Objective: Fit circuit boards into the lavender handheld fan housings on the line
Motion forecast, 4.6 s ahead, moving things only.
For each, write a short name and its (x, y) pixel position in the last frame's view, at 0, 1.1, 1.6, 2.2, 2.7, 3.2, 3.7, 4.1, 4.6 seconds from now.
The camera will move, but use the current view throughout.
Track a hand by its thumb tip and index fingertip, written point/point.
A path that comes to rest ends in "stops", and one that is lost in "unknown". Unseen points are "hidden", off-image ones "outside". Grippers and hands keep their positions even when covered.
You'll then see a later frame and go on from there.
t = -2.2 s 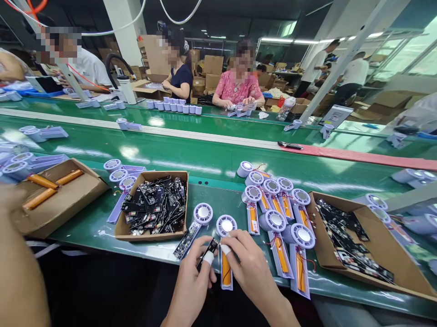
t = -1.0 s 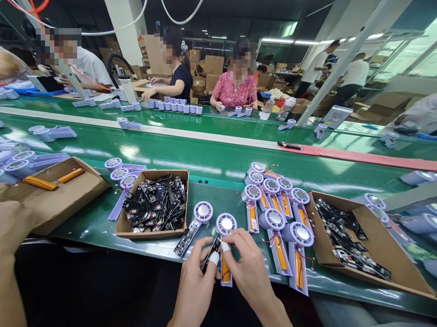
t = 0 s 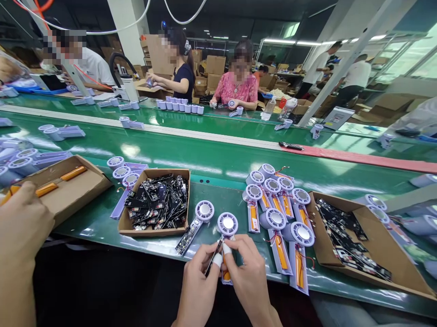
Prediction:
black circuit board: (214, 256) (210, 254) (208, 252) (211, 250) (216, 251) (208, 255) (244, 262) (240, 270) (247, 273)
left hand: (221, 256)/(224, 248) (206, 260)/(219, 243) (203, 263)/(223, 245) (208, 255)/(211, 237) (216, 263)/(220, 244) (213, 255)/(223, 248) (219, 249)/(223, 241) (227, 249)/(231, 238) (221, 244)/(227, 243)
right hand: (230, 248)/(224, 248) (236, 253)/(230, 247) (228, 242)/(222, 238) (227, 245)/(220, 244) (228, 247)/(219, 247) (227, 247)/(215, 246) (232, 249)/(229, 241) (235, 253)/(234, 247) (237, 252)/(236, 238)

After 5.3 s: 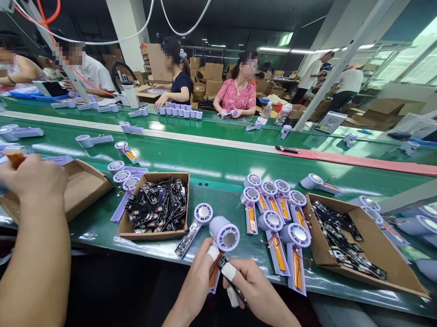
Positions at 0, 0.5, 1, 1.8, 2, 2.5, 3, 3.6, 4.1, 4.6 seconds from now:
lavender fan housing with orange battery: (220, 249) (225, 249) (222, 247) (226, 236) (228, 231) (225, 226) stops
black circuit board: (232, 278) (238, 274) (228, 266) (229, 254) (233, 245) (231, 239) stops
left hand: (216, 245)/(225, 242) (230, 260)/(228, 238) (217, 250)/(216, 237) (224, 242)/(221, 230) (220, 245)/(225, 235) (202, 255)/(200, 238) (200, 254)/(201, 239) (202, 248)/(204, 231) stops
right hand: (221, 264)/(227, 291) (233, 251)/(234, 275) (225, 279)/(226, 255) (230, 272)/(233, 242) (233, 264)/(237, 237) (229, 251)/(230, 232) (229, 254)/(228, 237) (227, 250)/(225, 233) stops

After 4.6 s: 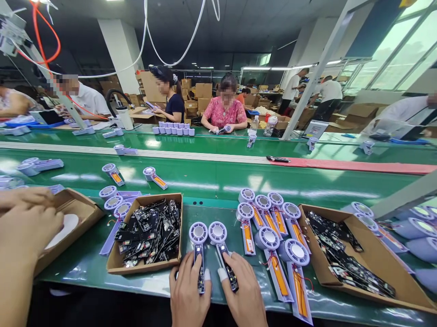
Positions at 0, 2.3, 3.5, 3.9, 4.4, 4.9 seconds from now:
lavender fan housing with orange battery: (221, 251) (244, 181) stops
black circuit board: (227, 267) (248, 187) stops
lavender fan housing with circuit board: (199, 252) (233, 182) stops
lavender fan housing with orange battery: (113, 173) (113, 173) (144, 181) (190, 233) (204, 265) (202, 264)
lavender fan housing with orange battery: (154, 177) (154, 177) (164, 175) (220, 222) (226, 248) (225, 243)
right hand: (228, 274)/(224, 255) (227, 234)/(222, 225) (166, 183)/(169, 179) (216, 236)/(216, 233) (220, 272)/(219, 248) (221, 265)/(208, 252)

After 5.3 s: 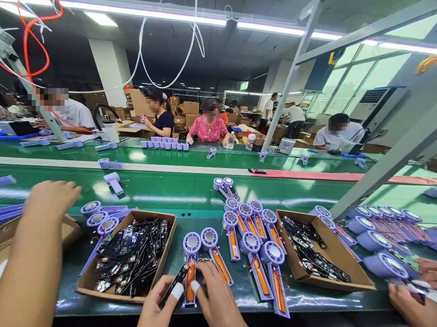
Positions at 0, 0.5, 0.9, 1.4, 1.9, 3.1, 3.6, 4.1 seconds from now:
lavender fan housing with orange battery: (191, 262) (189, 272) stops
black circuit board: (174, 283) (188, 280) (184, 274) (178, 281) (172, 288) (186, 293) (177, 292) (178, 288)
left hand: (185, 285)/(184, 282) (191, 272)/(192, 273) (187, 269)/(189, 274) unknown
right hand: (204, 287)/(193, 269) (209, 280)/(205, 255) (212, 275)/(202, 257) (193, 283)/(180, 271) (197, 280)/(188, 280) (195, 284)/(187, 290) (215, 285)/(208, 275) (209, 261)/(204, 253)

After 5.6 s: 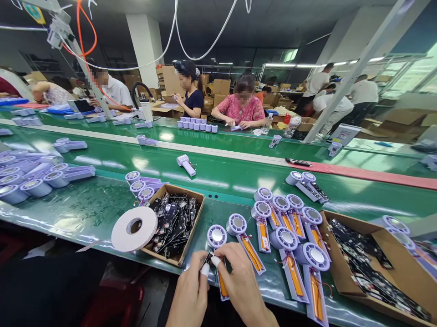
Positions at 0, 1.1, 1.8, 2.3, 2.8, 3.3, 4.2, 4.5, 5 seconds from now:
black circuit board: (206, 263) (200, 269) (206, 266) (199, 265) (205, 261) (199, 268) (197, 266) (198, 263) (231, 275)
left hand: (204, 269)/(211, 256) (205, 267)/(213, 263) (199, 278)/(219, 264) (202, 264)/(206, 254) (205, 270)/(214, 259) (205, 266)/(213, 256) (204, 266)/(215, 261) (205, 263)/(213, 256) (212, 256)/(210, 248)
right hand: (219, 257)/(215, 261) (218, 263)/(211, 263) (219, 246)/(215, 247) (216, 254)/(208, 258) (217, 256)/(218, 266) (218, 253)/(215, 258) (213, 257)/(213, 259) (214, 255)/(212, 259) (218, 250)/(215, 248)

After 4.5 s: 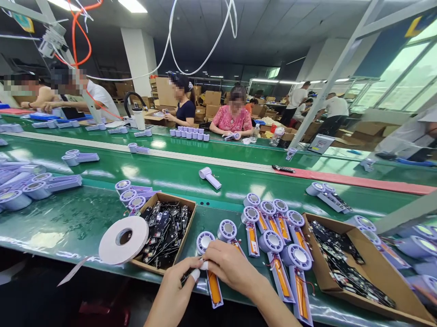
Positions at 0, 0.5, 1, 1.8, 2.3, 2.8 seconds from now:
lavender fan housing with orange battery: (210, 263) (210, 263) (206, 257) (207, 257) (206, 252) (208, 261)
black circuit board: (190, 272) (222, 282) (226, 284) (227, 284) (224, 280) (222, 286)
left hand: (197, 272)/(205, 264) (204, 264)/(203, 257) (205, 260)/(205, 254) (212, 258)/(211, 249) (209, 255)/(207, 247) (209, 262)/(207, 254)
right hand: (206, 263)/(204, 268) (210, 257)/(207, 256) (208, 263)/(207, 259) (221, 260)/(220, 254) (221, 277)/(219, 280) (214, 263)/(216, 290)

